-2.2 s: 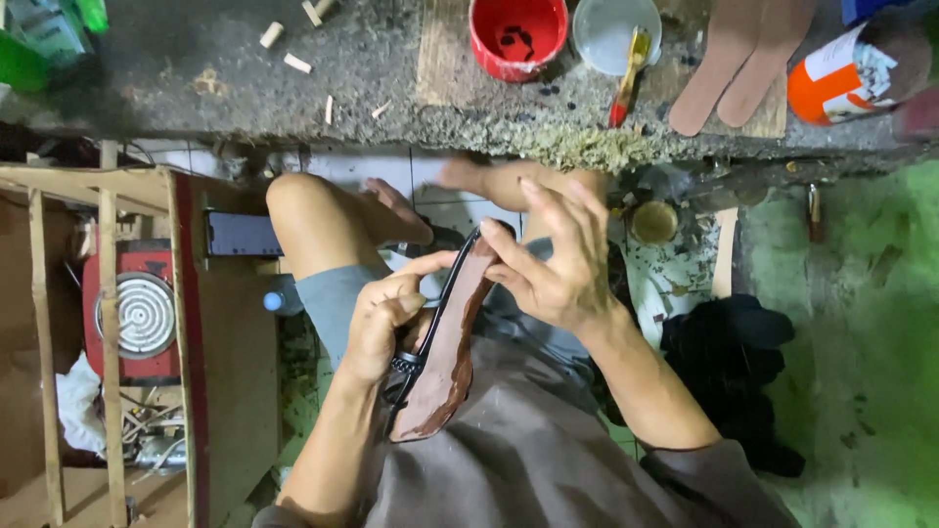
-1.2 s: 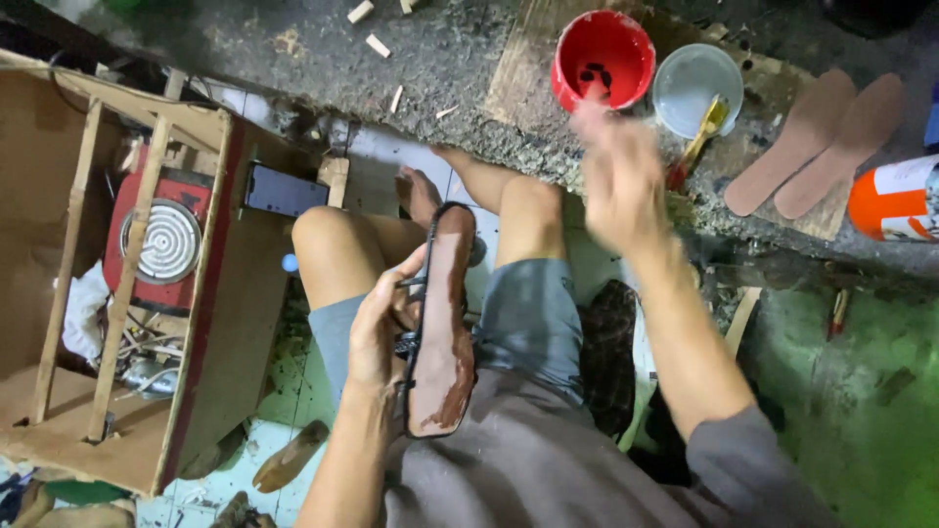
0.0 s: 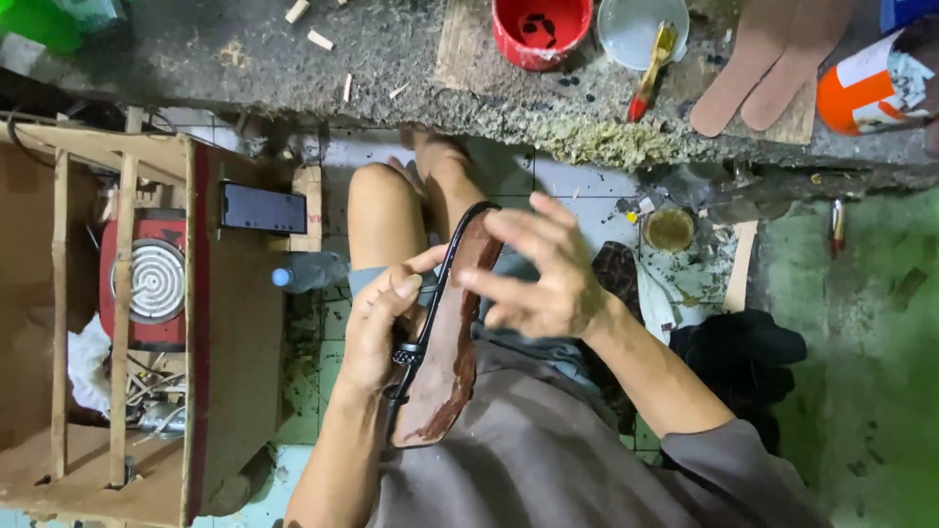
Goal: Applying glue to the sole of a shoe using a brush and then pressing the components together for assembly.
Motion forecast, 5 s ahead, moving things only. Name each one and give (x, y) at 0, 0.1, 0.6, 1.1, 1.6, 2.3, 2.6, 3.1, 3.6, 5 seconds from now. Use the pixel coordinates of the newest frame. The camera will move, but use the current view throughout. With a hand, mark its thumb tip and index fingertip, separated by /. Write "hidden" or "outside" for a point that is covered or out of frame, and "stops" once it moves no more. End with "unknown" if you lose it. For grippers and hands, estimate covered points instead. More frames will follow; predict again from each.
black strappy sandal with brown sole: (446, 326) (450, 334) (435, 331) (430, 288) (429, 262) (393, 255) (416, 259) (430, 257) (429, 255) (416, 230)
left hand: (411, 282)/(406, 311) (411, 290)/(407, 318) (402, 291)/(397, 317) (402, 246)/(398, 270) (408, 220)/(401, 248) (353, 197)/(360, 228) (370, 211)/(377, 235) (385, 215)/(387, 237) (389, 208)/(393, 227) (376, 202)/(384, 223)
right hand: (485, 324)/(461, 275) (489, 307)/(468, 258) (459, 331)/(443, 287) (451, 290)/(428, 249) (454, 254)/(432, 225) (557, 5)/(536, 32) (461, 214)/(437, 175) (445, 264)/(421, 218) (447, 270)/(422, 225) (430, 282)/(404, 232)

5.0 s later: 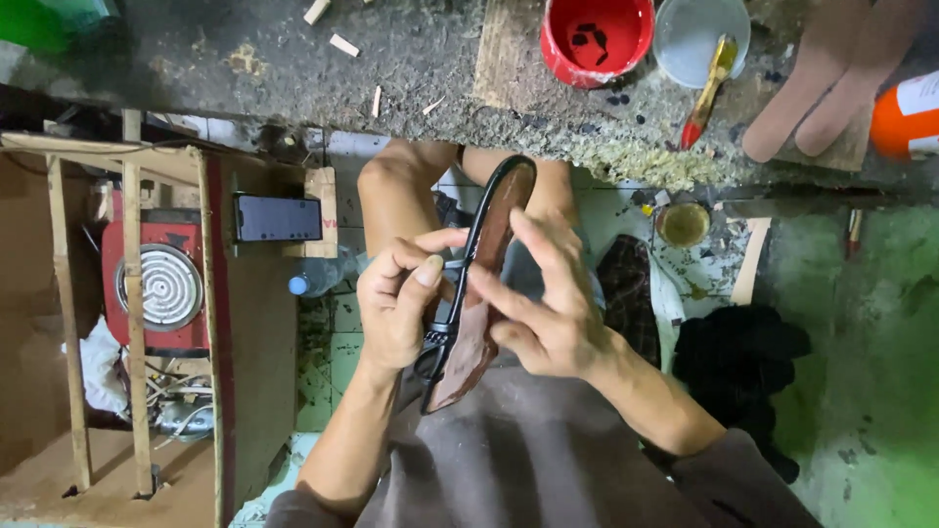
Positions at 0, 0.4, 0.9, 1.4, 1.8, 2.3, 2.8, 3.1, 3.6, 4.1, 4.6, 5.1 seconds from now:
black strappy sandal with brown sole: (475, 287) (486, 277) (484, 260) (493, 275) (484, 281) (481, 288) (474, 288) (464, 286) (472, 301) (469, 300) (457, 300) (464, 279)
left hand: (434, 259)/(440, 278) (454, 253)/(453, 280) (460, 242)/(455, 275) (462, 243)/(459, 274) (452, 248)/(450, 275) (446, 254)/(446, 277) (431, 239)/(435, 264) (418, 236)/(417, 257) (431, 256)/(430, 277) (444, 257)/(443, 280) (419, 250)/(416, 268) (428, 236)/(429, 256)
right hand: (497, 351)/(468, 296) (497, 355)/(471, 303) (506, 333)/(478, 302) (516, 316)/(482, 284) (535, 282)/(507, 258) (514, 290)/(497, 243) (554, 233)/(536, 201) (555, 264)/(535, 219) (553, 274)/(543, 222) (508, 279)/(495, 242) (588, 195)/(614, 128) (486, 321)/(463, 279)

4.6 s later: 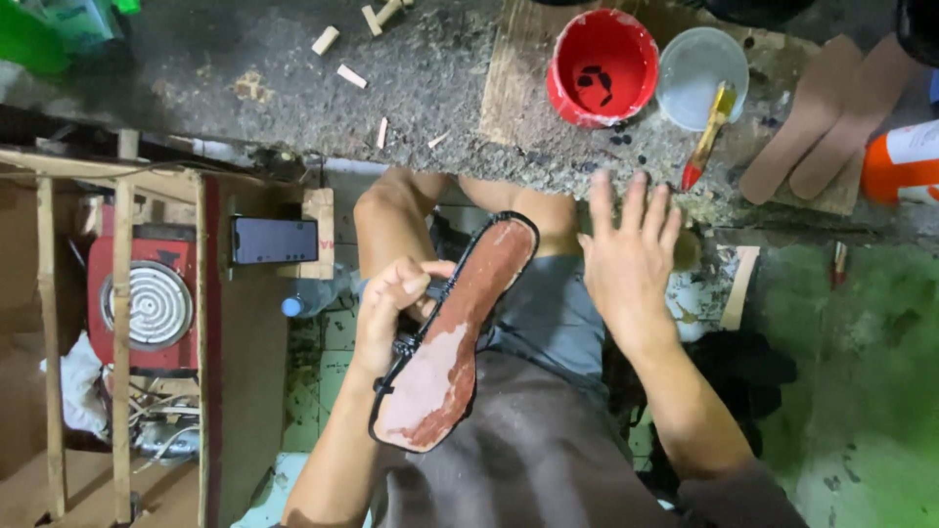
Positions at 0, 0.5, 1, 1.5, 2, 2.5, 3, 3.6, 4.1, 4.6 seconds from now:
black strappy sandal with brown sole: (453, 331) (463, 314) (465, 303) (424, 261) (440, 251) (449, 286) (439, 288) (465, 259) (477, 258) (480, 260)
left hand: (416, 280)/(413, 298) (427, 270)/(428, 290) (446, 276)/(441, 306) (391, 250)/(403, 270) (383, 246)/(385, 234) (454, 308)/(441, 283) (361, 339)/(399, 321) (403, 296)/(412, 296) (421, 293)/(429, 293) (422, 295)/(431, 295)
right hand: (585, 229)/(613, 166) (486, 362)/(462, 317) (483, 348)/(466, 306) (518, 353)/(494, 315) (491, 307)/(507, 304) (450, 339)/(463, 333) (594, 73)/(586, 47) (484, 345)/(448, 302) (472, 339)/(458, 289) (498, 358)/(469, 316)

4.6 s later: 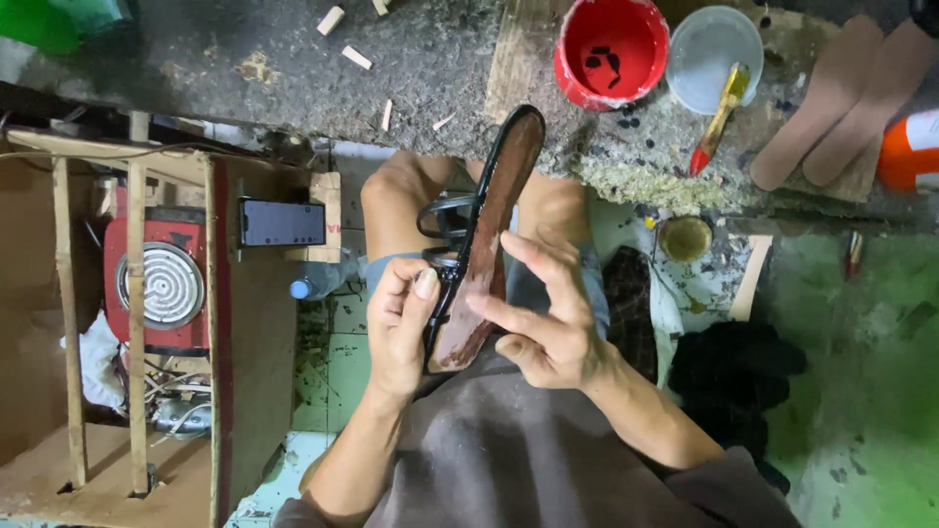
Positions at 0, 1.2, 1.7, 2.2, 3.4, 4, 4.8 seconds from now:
black strappy sandal with brown sole: (481, 242) (477, 255) (468, 251) (442, 241) (492, 258) (483, 270) (459, 260)
left hand: (423, 276)/(433, 276) (435, 280)/(442, 281) (426, 271)/(437, 275) (387, 255)/(408, 259) (437, 284)/(453, 281) (439, 284)/(456, 283) (418, 277)/(434, 275)
right hand: (497, 338)/(469, 297) (489, 357)/(497, 297) (540, 242)/(576, 172) (638, 88)/(621, 68) (519, 362)/(485, 310) (511, 328)/(489, 288) (473, 358)/(452, 310)

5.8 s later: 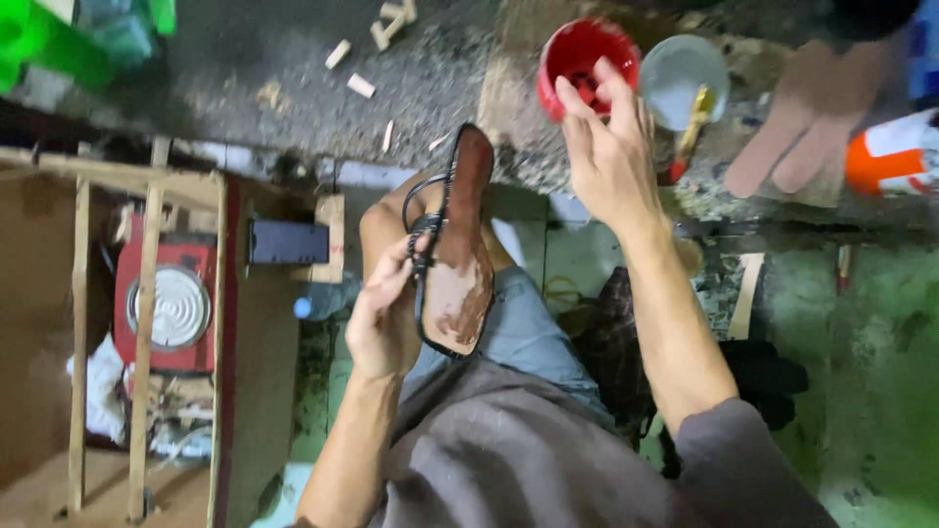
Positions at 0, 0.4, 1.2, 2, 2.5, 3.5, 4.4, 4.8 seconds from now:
black strappy sandal with brown sole: (455, 242) (441, 233) (462, 275) (451, 294) (449, 303) (455, 298) (440, 281) (457, 282)
left hand: (404, 277)/(421, 241) (405, 249)/(383, 226) (430, 297)/(425, 285) (417, 309)/(421, 299) (420, 305)/(427, 293) (441, 277)/(453, 260) (422, 260)/(423, 236) (450, 249)/(464, 233)
right hand: (576, 118)/(562, 82) (602, 87)/(579, 93) (491, 362)/(451, 318) (470, 377)/(435, 344) (477, 369)/(443, 317) (464, 364)/(433, 309) (614, 79)/(589, 101) (459, 324)/(433, 266)

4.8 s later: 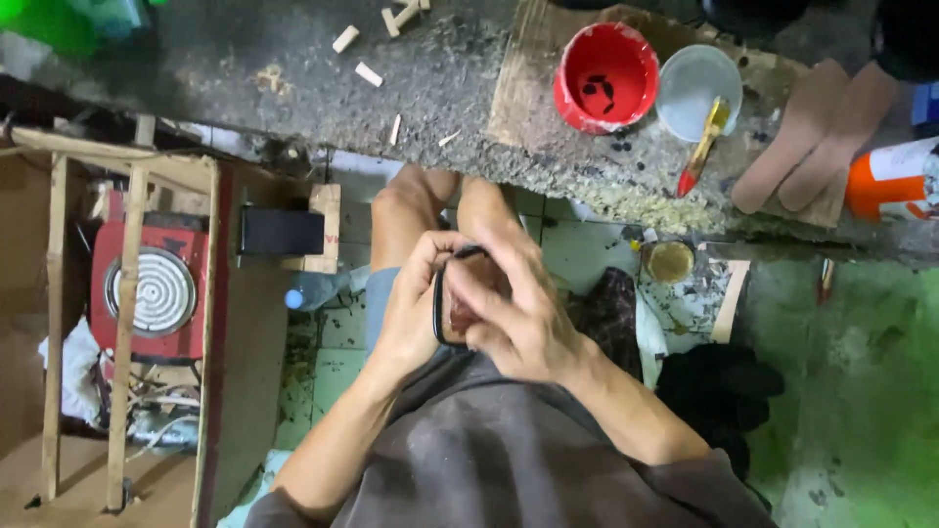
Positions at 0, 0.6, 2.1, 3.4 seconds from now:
black strappy sandal with brown sole: (464, 293) (485, 292) (507, 322) (430, 226)
left hand: (459, 259)/(473, 243) (493, 257)/(501, 261) (485, 230)/(492, 257) (391, 248)/(377, 232)
right hand: (470, 342)/(444, 280) (496, 366)/(457, 307) (495, 341)/(447, 283) (614, 75)/(639, 49)

